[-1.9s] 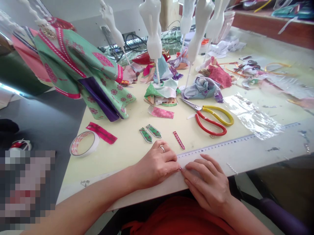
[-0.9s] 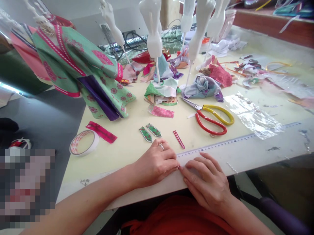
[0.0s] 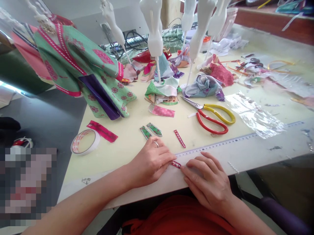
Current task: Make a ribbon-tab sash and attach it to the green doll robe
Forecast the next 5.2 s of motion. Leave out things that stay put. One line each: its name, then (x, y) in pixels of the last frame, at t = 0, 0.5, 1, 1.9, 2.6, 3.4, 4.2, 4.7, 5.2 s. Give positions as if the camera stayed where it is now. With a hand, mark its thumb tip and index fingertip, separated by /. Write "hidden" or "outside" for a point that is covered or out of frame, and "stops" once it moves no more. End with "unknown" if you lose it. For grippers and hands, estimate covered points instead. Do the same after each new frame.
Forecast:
red ribbon tab with pearls: (175, 164) (175, 164) (175, 164) (177, 165) (175, 164) (173, 163) (175, 163) (169, 162) (151, 158)
left hand: (171, 161)/(177, 159) (170, 160)/(177, 157) (169, 159)/(178, 155) (172, 160)/(180, 154) (168, 158)/(178, 151) (169, 158)/(166, 156) (170, 159)/(169, 159) (134, 133)/(139, 131) (136, 170)/(141, 163)
right hand: (189, 174)/(182, 169) (189, 174)/(182, 169) (189, 174)/(182, 169) (189, 173)/(181, 169) (189, 174)/(182, 169) (189, 174)/(182, 169) (190, 174)/(183, 169) (186, 182)/(174, 176) (159, 180)/(150, 169)

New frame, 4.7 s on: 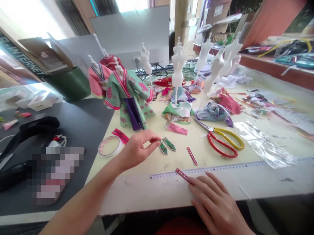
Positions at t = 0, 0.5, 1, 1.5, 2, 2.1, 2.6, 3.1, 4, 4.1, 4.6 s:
red ribbon tab with pearls: (183, 175) (166, 170) (163, 165) (157, 158) (156, 156) stops
red ribbon tab with pearls: (192, 156) (192, 156) (189, 152) (186, 147) (186, 148) stops
green pointed ribbon tab: (163, 148) (163, 148) (163, 148) (163, 148) (163, 148) (161, 146) (167, 155) (170, 160) (171, 163) stops
green pointed ribbon tab: (169, 144) (169, 144) (169, 144) (169, 144) (169, 144) (168, 143) (176, 159) (180, 160) (179, 162) stops
left hand: (159, 144)/(162, 143) (156, 176)/(160, 171) (172, 201)/(171, 170) (163, 182)/(163, 160) (166, 177)/(165, 157) (170, 177)/(168, 156) (174, 187)/(176, 167) (177, 191)/(175, 172) (176, 190)/(174, 175) (176, 191)/(174, 176) (176, 189)/(174, 172)
right hand: (199, 197)/(188, 188) (175, 190)/(167, 178) (187, 181)/(185, 159) (190, 168)/(184, 152) (182, 163)/(175, 151) (178, 163)/(171, 151) (182, 180)/(178, 174) (185, 176)/(179, 173) (184, 180)/(177, 173) stops

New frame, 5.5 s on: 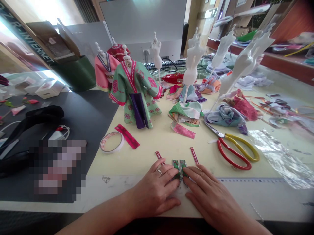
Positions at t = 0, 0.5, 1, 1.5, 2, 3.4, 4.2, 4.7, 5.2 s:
red ribbon tab with pearls: (160, 158) (161, 160) (167, 168) (167, 168) (167, 168) (169, 171) stops
red ribbon tab with pearls: (194, 156) (194, 155) (194, 161) (194, 164) (192, 164) (191, 171) stops
left hand: (180, 201)/(180, 183) (168, 186)/(167, 167) (170, 195)/(172, 177) (169, 191)/(172, 177) (169, 191)/(172, 176) (169, 193)/(172, 177) stops
right hand: (191, 190)/(181, 179) (198, 186)/(194, 166) (200, 193)/(193, 177) (199, 172)/(197, 173) (200, 171)/(196, 175) (200, 183)/(193, 176) (197, 186)/(187, 174) stops

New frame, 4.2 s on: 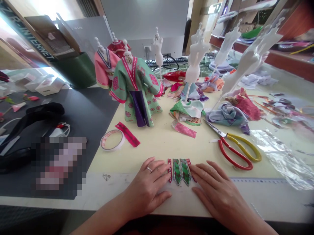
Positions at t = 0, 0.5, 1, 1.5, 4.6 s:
white double-sided tape roll: (113, 140) (113, 140) (113, 140) (113, 140) outside
left hand: (170, 193)/(173, 176) (170, 192)/(173, 176) (170, 192)/(173, 176) (169, 191)/(173, 175) outside
right hand: (197, 186)/(188, 173) (197, 185)/(188, 172) (197, 185)/(187, 172) (206, 182)/(195, 173) unknown

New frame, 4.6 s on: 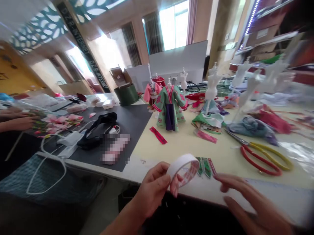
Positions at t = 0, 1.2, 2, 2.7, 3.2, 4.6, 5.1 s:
white double-sided tape roll: (183, 172) outside (198, 219) (192, 219) (193, 219) hidden hidden
red and yellow scissors: (258, 152) (258, 152) (258, 152) (258, 152) (258, 152) (254, 151) (270, 144)
left hand: (169, 172)/(171, 178) outside outside/(202, 223) outside outside unknown

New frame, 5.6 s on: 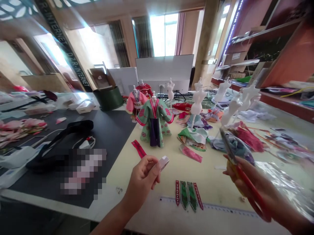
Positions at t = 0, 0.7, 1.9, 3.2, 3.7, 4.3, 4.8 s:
white double-sided tape roll: (158, 168) (172, 167) (173, 170) (139, 167) (140, 170) (142, 171) (142, 171)
red and yellow scissors: (239, 174) (206, 190) (206, 194) (219, 195) (219, 203) (219, 214) (221, 214)
small cut piece of tape: hidden hidden (179, 163) (188, 169) (186, 183) (183, 200) (181, 198)
left hand: (161, 163)/(159, 166) (174, 158)/(170, 164) (175, 161)/(172, 168) (149, 170)/(149, 171) (148, 178)/(151, 167) (180, 194)/(180, 199) (179, 187)/(178, 194)
right hand: (232, 179)/(226, 161) (204, 207)/(192, 183) (199, 206)/(195, 193) (219, 200)/(212, 182) (221, 206)/(210, 190) (220, 224)/(208, 203) (224, 225)/(209, 201)

